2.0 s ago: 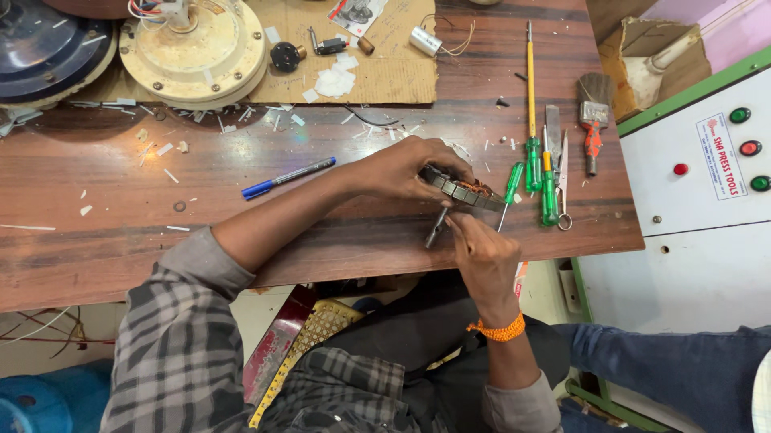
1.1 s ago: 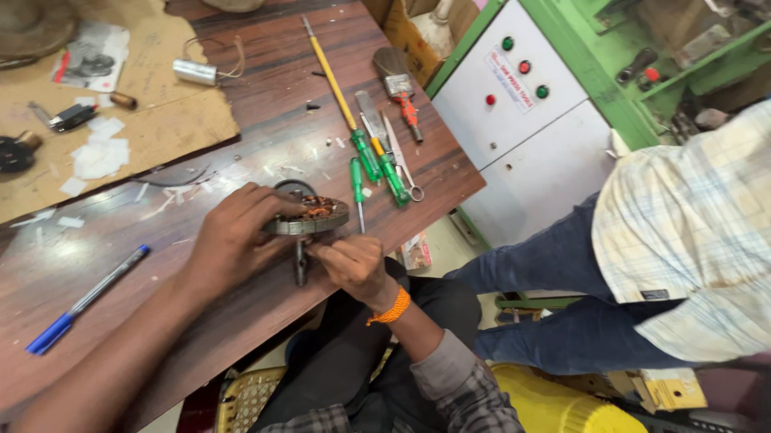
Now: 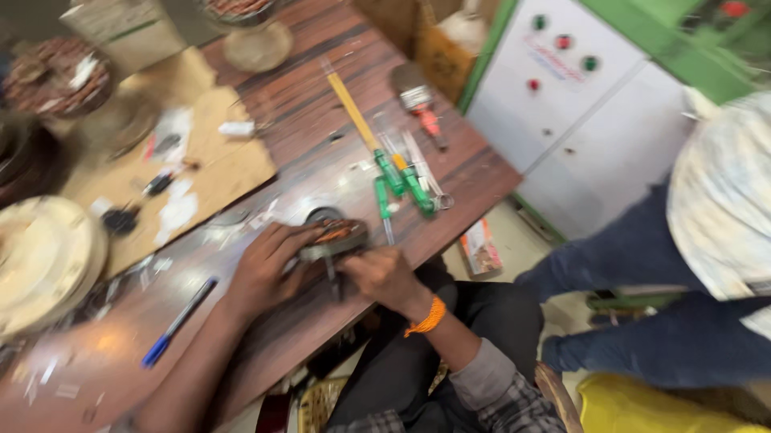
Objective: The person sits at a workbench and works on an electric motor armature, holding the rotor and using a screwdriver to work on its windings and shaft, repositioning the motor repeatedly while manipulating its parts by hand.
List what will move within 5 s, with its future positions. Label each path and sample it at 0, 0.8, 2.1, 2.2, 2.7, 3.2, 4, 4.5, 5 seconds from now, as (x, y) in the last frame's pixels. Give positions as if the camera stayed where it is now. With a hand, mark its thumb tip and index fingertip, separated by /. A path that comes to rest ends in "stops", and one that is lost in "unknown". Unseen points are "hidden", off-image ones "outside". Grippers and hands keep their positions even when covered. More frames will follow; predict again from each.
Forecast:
motor armature with copper windings and steel shaft: (330, 242) (340, 236) (350, 233) (349, 233) (343, 230) (345, 235) (352, 237) stops
left hand: (311, 265)/(318, 230) (322, 262)/(320, 227) (329, 259)/(327, 224) (330, 257)/(327, 223) (327, 258)/(325, 221) (321, 256)/(330, 222) (326, 255)/(332, 228) (330, 254)/(335, 225) (332, 256)/(335, 219)
right hand: (349, 265)/(344, 264) (352, 262)/(358, 253) (369, 248)/(377, 249) (369, 247)/(378, 250) (369, 242)/(372, 240) (370, 247)/(378, 248) (372, 256)/(378, 253) (373, 263)/(374, 255) (375, 260)/(354, 247)

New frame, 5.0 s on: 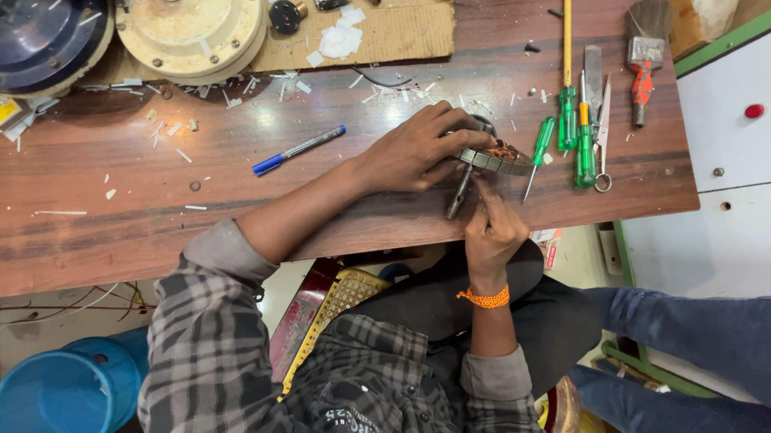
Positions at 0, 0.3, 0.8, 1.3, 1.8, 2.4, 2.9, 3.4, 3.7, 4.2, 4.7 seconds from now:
motor armature with copper windings and steel shaft: (494, 159) (495, 154) (495, 151) (491, 150) (486, 147) (482, 145) (483, 148) (484, 149) (481, 144) (488, 145) (494, 150)
left hand: (455, 171)/(490, 136) (457, 169)/(483, 172) (454, 169)/(476, 165) (448, 166)/(465, 164) (458, 177)/(463, 174) (464, 186)/(460, 178) (469, 179)/(458, 172) (469, 175)/(454, 169) (463, 168)/(448, 161) (466, 179)/(488, 168) (468, 168)/(517, 117)
right hand: (487, 198)/(480, 175) (489, 196)/(481, 176) (486, 193)/(481, 176) (476, 194)/(478, 184) (483, 204)/(486, 197) (510, 184)/(509, 174) (513, 122)/(511, 121) (512, 114)/(513, 111) (504, 111)/(504, 107) (525, 112)/(527, 111) (547, 154)/(542, 150)

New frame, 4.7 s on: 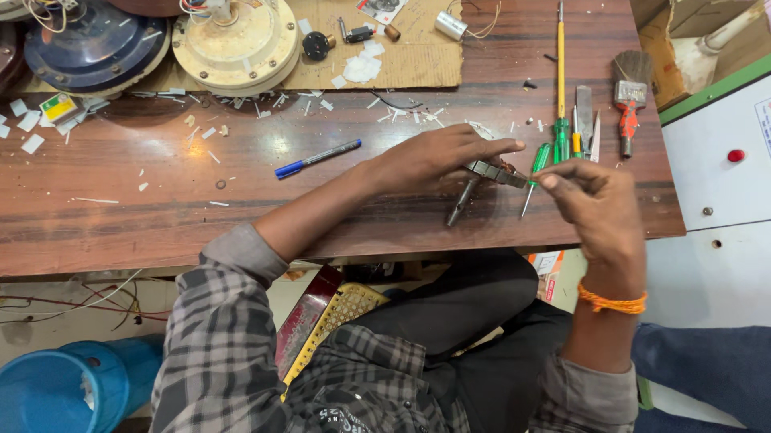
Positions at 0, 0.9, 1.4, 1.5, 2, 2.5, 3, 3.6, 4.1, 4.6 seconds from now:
motor armature with copper windings and steel shaft: (494, 172) (490, 165) (483, 164) (485, 167) (496, 174) (493, 175) (490, 172) (477, 166) (488, 170) (493, 175)
left hand: (470, 188)/(516, 143) (458, 194)/(466, 188) (469, 190)/(458, 183) (469, 191)/(457, 185) (470, 185)/(516, 139) (465, 185)/(508, 151) (471, 186)/(500, 144) (464, 202)/(460, 194) (470, 199)/(469, 190) (467, 185)/(510, 139)
right hand: (542, 178)/(538, 176) (510, 220)/(515, 210) (513, 148)/(514, 145) (516, 148)/(519, 144) (560, 172)/(558, 168) (488, 212)/(485, 208) (479, 223)/(476, 219) (496, 187)/(508, 185) (524, 145)/(526, 143) (530, 185)/(529, 181)

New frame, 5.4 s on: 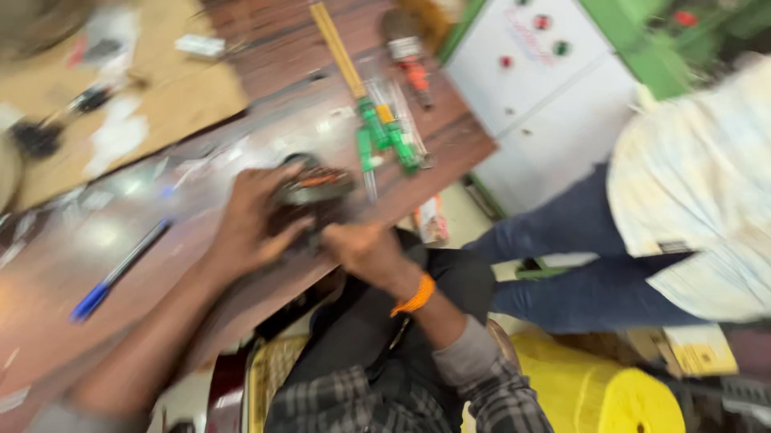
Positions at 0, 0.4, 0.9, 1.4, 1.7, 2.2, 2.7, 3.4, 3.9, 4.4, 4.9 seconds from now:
motor armature with copper windings and steel shaft: (313, 188) (305, 186) (304, 189) (303, 188) (304, 190) (321, 188) (317, 171) (313, 170) (317, 167) (314, 181) (315, 176)
left hand: (303, 222)/(293, 170) (271, 222)/(318, 213) (279, 227)/(311, 214) (282, 224)/(312, 210) (291, 225)/(315, 210) (302, 217)/(327, 207) (316, 204)/(318, 198) (317, 199)/(323, 191) (322, 187)/(325, 183) (327, 199)/(315, 145) (309, 193)/(317, 135)
right hand: (334, 240)/(331, 239) (318, 242)/(320, 236) (326, 254)/(321, 249) (332, 259)/(326, 255) (338, 259)/(333, 255) (353, 255)/(351, 251) (372, 212)/(370, 207) (318, 152)/(319, 151) (329, 131)/(333, 127) (357, 118)/(355, 117) (355, 198)/(353, 190)

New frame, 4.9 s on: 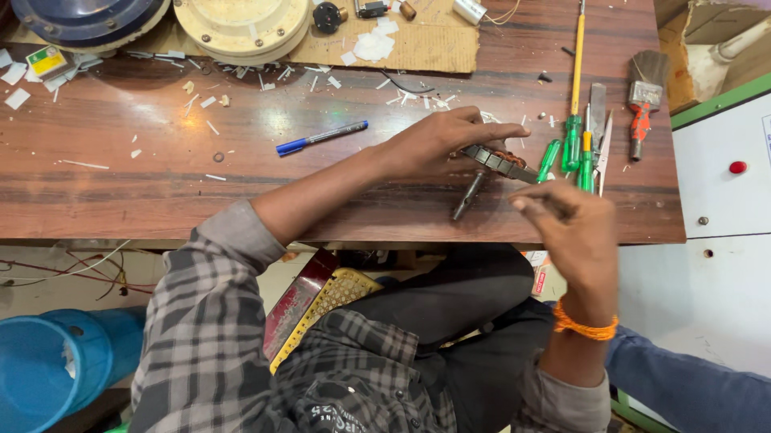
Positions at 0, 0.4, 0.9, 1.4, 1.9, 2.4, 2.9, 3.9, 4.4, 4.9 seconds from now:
left hand: (477, 174)/(530, 127) (468, 179)/(496, 183) (478, 186)/(477, 176) (492, 178)/(489, 183) (487, 197)/(506, 173) (489, 178)/(532, 121) (477, 198)/(500, 189) (489, 172)/(490, 179) (485, 163)/(545, 147) (497, 174)/(542, 157)
right hand: (516, 203)/(518, 195) (487, 206)/(494, 206) (515, 160)/(519, 154) (521, 147)/(522, 147) (565, 156)/(567, 151) (496, 201)/(500, 196) (491, 227)/(496, 224) (531, 142)/(532, 139) (583, 167)/(581, 160) (493, 206)/(500, 204)

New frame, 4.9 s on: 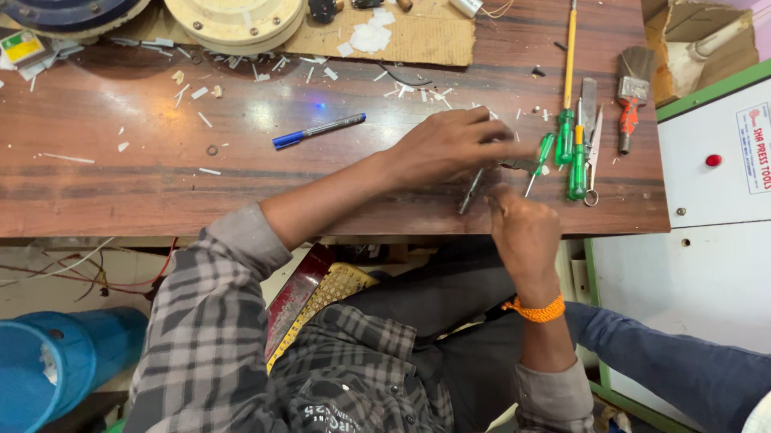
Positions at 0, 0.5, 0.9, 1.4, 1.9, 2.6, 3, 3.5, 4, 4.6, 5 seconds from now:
motor armature with copper windings and steel shaft: (504, 159) (498, 152) (482, 146) (483, 143) (498, 156) (496, 153) (482, 147) (493, 150) (499, 157) (498, 153) (477, 146)
left hand: (492, 167)/(537, 150) (464, 185)/(481, 174) (480, 177)/(471, 173) (490, 186)/(519, 162) (473, 162)/(523, 135) (472, 181)/(480, 175) (472, 185)/(470, 178) (494, 175)/(485, 169) (480, 166)/(536, 120) (475, 176)/(490, 172) (472, 190)/(471, 177)
right hand: (487, 199)/(494, 197) (520, 206)/(524, 199) (509, 135)/(510, 131) (543, 136)/(547, 133) (525, 185)/(525, 178) (513, 225)/(513, 215) (512, 142)/(515, 137) (549, 130)/(556, 126) (542, 187)/(541, 181) (489, 220)/(489, 212) (506, 148)/(508, 142)

